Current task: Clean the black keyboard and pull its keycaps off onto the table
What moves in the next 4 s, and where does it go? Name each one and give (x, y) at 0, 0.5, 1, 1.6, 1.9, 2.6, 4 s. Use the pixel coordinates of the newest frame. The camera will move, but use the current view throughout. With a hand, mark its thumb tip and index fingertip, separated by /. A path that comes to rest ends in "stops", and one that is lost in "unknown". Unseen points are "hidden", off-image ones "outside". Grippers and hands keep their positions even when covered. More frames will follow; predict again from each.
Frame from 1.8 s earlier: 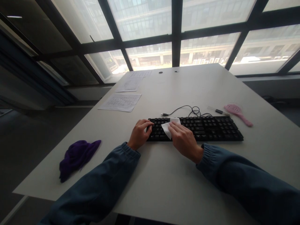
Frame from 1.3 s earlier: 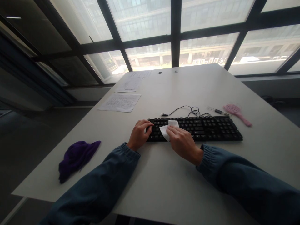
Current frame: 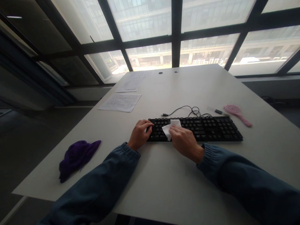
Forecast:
white cleaning wipe: (171, 128) (171, 126) (177, 126) (194, 124) (194, 131) (197, 124) (195, 123)
right hand: (174, 134)/(168, 133) (174, 133)/(168, 128) (181, 132)/(174, 129) (201, 131)/(191, 125) (201, 137)/(192, 132) (203, 131)/(194, 125) (200, 128)/(192, 126)

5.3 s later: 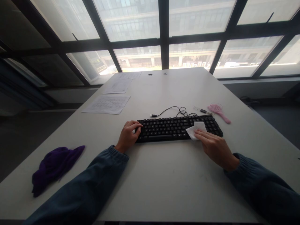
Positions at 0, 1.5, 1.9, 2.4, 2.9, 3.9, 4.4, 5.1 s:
white cleaning wipe: (196, 129) (198, 116) (196, 118) (189, 115) (188, 117) (189, 118) (191, 118) (189, 118)
left hand: (140, 127)/(143, 127) (194, 137)/(193, 128) (193, 137)/(192, 132) (192, 137)/(192, 135) stops
right hand: (204, 139)/(193, 135) (203, 119)/(197, 116) (197, 121)/(191, 120) (191, 119)/(187, 119) (190, 117)/(184, 117) (190, 120)/(190, 125) (190, 120)/(187, 117) (189, 115)/(187, 117)

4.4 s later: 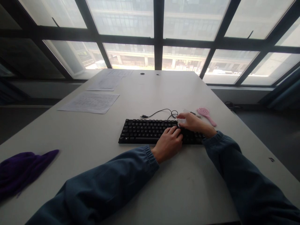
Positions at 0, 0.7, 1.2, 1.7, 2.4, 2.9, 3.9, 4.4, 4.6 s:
white cleaning wipe: (181, 121) (179, 121) (181, 116) (180, 118) (179, 119) (186, 116) (191, 117) (195, 129) (197, 132)
right hand: (180, 123)/(177, 119) (179, 117)/(177, 119) (181, 113)/(179, 114) (179, 118)/(177, 119) (181, 118)/(177, 121) (190, 118)/(184, 119) (195, 116)/(188, 117) (201, 135)/(194, 136) (204, 136)/(197, 137)

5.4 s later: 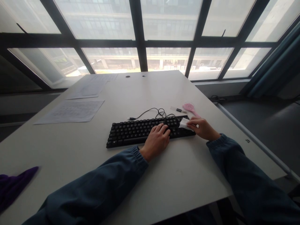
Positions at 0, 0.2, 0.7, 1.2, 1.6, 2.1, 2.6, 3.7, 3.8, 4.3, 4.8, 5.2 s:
white cleaning wipe: (185, 123) (185, 121) (181, 123) (179, 124) (183, 122) (181, 123) (186, 120) (174, 128) (173, 128) (174, 126) stops
left hand: (169, 136)/(170, 132) (169, 137)/(171, 132) (169, 137)/(168, 134) (169, 137)/(169, 134) (170, 137)/(169, 134) (169, 137)/(169, 134) (169, 137)/(170, 134) (173, 135)/(175, 133) (176, 135)/(176, 134) (178, 135)/(177, 131) stops
right hand: (187, 125)/(186, 127) (187, 122)/(186, 122) (184, 126)/(182, 125) (183, 126)/(180, 127) (185, 124)/(184, 124) (182, 127)/(182, 128) (188, 122)/(188, 123) (181, 131)/(176, 135) (180, 133)/(177, 137) (178, 134)/(176, 131) stops

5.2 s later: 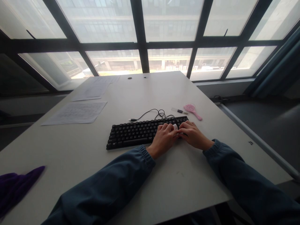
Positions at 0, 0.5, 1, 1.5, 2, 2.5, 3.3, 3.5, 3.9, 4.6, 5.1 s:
white cleaning wipe: (176, 128) (169, 130) (169, 131) (174, 128) (173, 126) (173, 133) (190, 121) (187, 125) (186, 125) (183, 128) (185, 129)
left hand: (179, 136)/(178, 134) (170, 134)/(169, 133) (171, 134)/(169, 133) (172, 132)/(176, 132) (172, 128)/(173, 129) (171, 136)/(170, 137) (177, 131)/(177, 133) (178, 132)/(177, 133) (177, 133)/(178, 134) (183, 134)/(180, 133) (181, 134)/(180, 134)
right hand: (179, 133)/(178, 134) (184, 127)/(182, 129) (182, 128)/(181, 130) (182, 128)/(180, 130) (183, 128)/(181, 130) (184, 127)/(182, 129) (193, 123)/(189, 121) (190, 129)/(185, 127) (189, 130)/(183, 128) (185, 134)/(182, 132) (187, 134)/(184, 135)

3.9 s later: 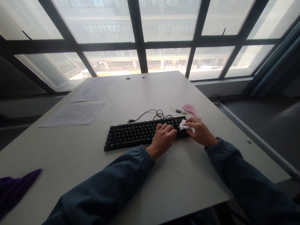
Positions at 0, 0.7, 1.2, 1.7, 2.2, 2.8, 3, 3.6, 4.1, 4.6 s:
white cleaning wipe: (184, 125) (182, 128) (183, 129) (181, 126) (152, 128) (149, 137) (156, 135) (158, 137) stops
left hand: (176, 133)/(176, 135) (181, 134)/(179, 133) (180, 134)/(178, 134) (182, 134)/(183, 127) (152, 130)/(156, 126) (150, 141)/(154, 138) (155, 140)/(158, 136) (157, 142)/(162, 138) (155, 141)/(159, 140) (156, 141)/(159, 139)
right hand: (187, 130)/(181, 128) (184, 134)/(180, 132) (185, 134)/(183, 135) (183, 131)/(181, 132) (181, 134)/(178, 134) (163, 148)/(161, 150) (159, 159)/(159, 162) (159, 162)/(159, 164) stops

